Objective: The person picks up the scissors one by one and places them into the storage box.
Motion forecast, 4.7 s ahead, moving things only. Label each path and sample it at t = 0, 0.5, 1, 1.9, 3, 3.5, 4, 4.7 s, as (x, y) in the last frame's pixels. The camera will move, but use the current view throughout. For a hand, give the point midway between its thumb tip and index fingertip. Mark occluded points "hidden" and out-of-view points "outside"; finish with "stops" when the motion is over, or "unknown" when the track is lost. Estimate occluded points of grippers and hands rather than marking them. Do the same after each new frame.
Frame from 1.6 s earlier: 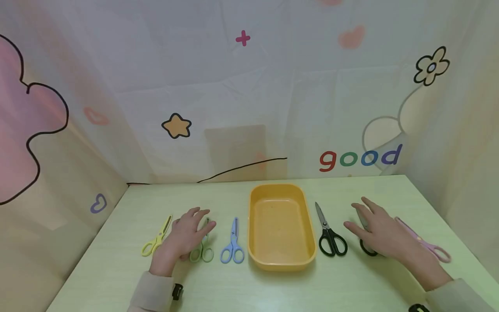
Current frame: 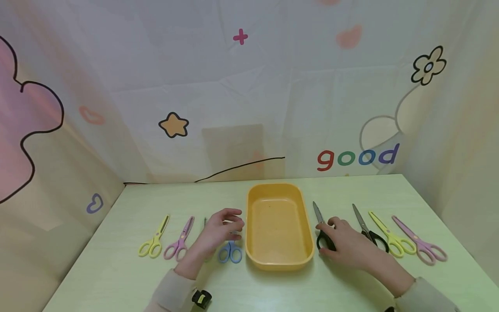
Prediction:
black-handled scissors: (323, 231) (323, 230) (324, 230) (330, 215) (285, 216) (272, 221) (268, 224) (263, 230)
right hand: (315, 234) (316, 239) (316, 240) (321, 229) (280, 230) (267, 235) (262, 237) (258, 242)

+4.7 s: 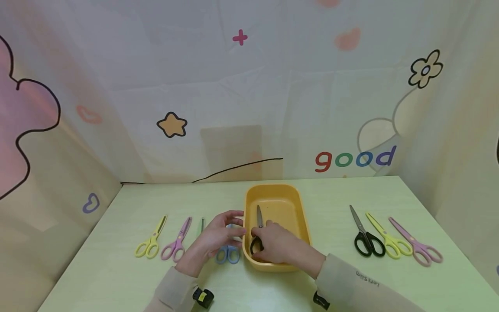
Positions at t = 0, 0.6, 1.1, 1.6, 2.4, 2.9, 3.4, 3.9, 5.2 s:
black-handled scissors: (363, 233) (363, 233) (363, 233) (363, 233) (363, 231) (361, 230) (352, 229) (343, 227) (341, 227)
right hand: (255, 242) (262, 232) (281, 216) (312, 210) (340, 224) (347, 231) (339, 230) (328, 225) (329, 233)

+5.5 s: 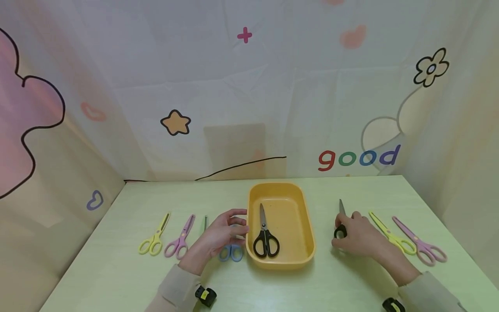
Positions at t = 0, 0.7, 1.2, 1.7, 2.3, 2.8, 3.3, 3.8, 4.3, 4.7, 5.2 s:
black-handled scissors: (345, 224) (334, 211) (316, 208) (298, 211) (287, 217) (285, 222) (287, 228) stops
right hand: (331, 230) (320, 220) (305, 218) (290, 222) (281, 229) (280, 235) (281, 239) (280, 239) (278, 233) (285, 222) (303, 219)

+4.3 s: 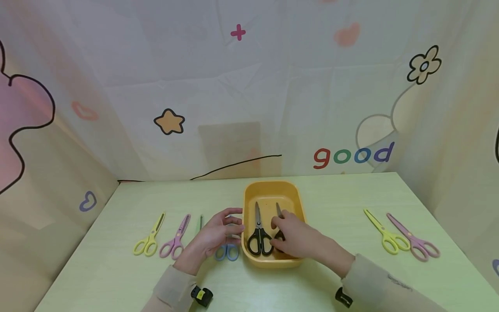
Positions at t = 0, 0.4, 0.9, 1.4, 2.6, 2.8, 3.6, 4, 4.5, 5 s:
yellow craft scissors: (385, 233) (385, 233) (385, 233) (385, 233) (382, 230) (381, 229) (373, 228) (363, 226) (359, 225) (358, 225)
right hand: (274, 232) (281, 221) (298, 217) (320, 220) (362, 220) (367, 221) (356, 226) (347, 226) (345, 224) (347, 228)

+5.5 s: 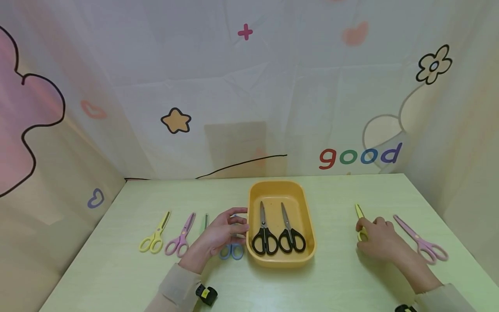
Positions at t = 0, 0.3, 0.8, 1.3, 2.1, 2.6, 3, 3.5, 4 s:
yellow craft scissors: (365, 226) (364, 222) (357, 215) (344, 208) (315, 207) (294, 210) (288, 215) (288, 222) (290, 225)
right hand: (354, 231) (351, 228) (344, 222) (332, 217) (305, 219) (288, 221) (283, 227) (281, 232) (283, 232)

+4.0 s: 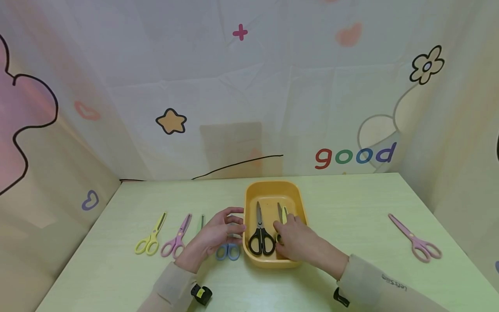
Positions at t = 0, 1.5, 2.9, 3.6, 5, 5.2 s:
pink craft scissors: (413, 238) (413, 238) (413, 238) (413, 238) (389, 233) (380, 231)
right hand: (279, 232) (295, 218) (344, 221) (371, 221) (363, 229) (357, 227)

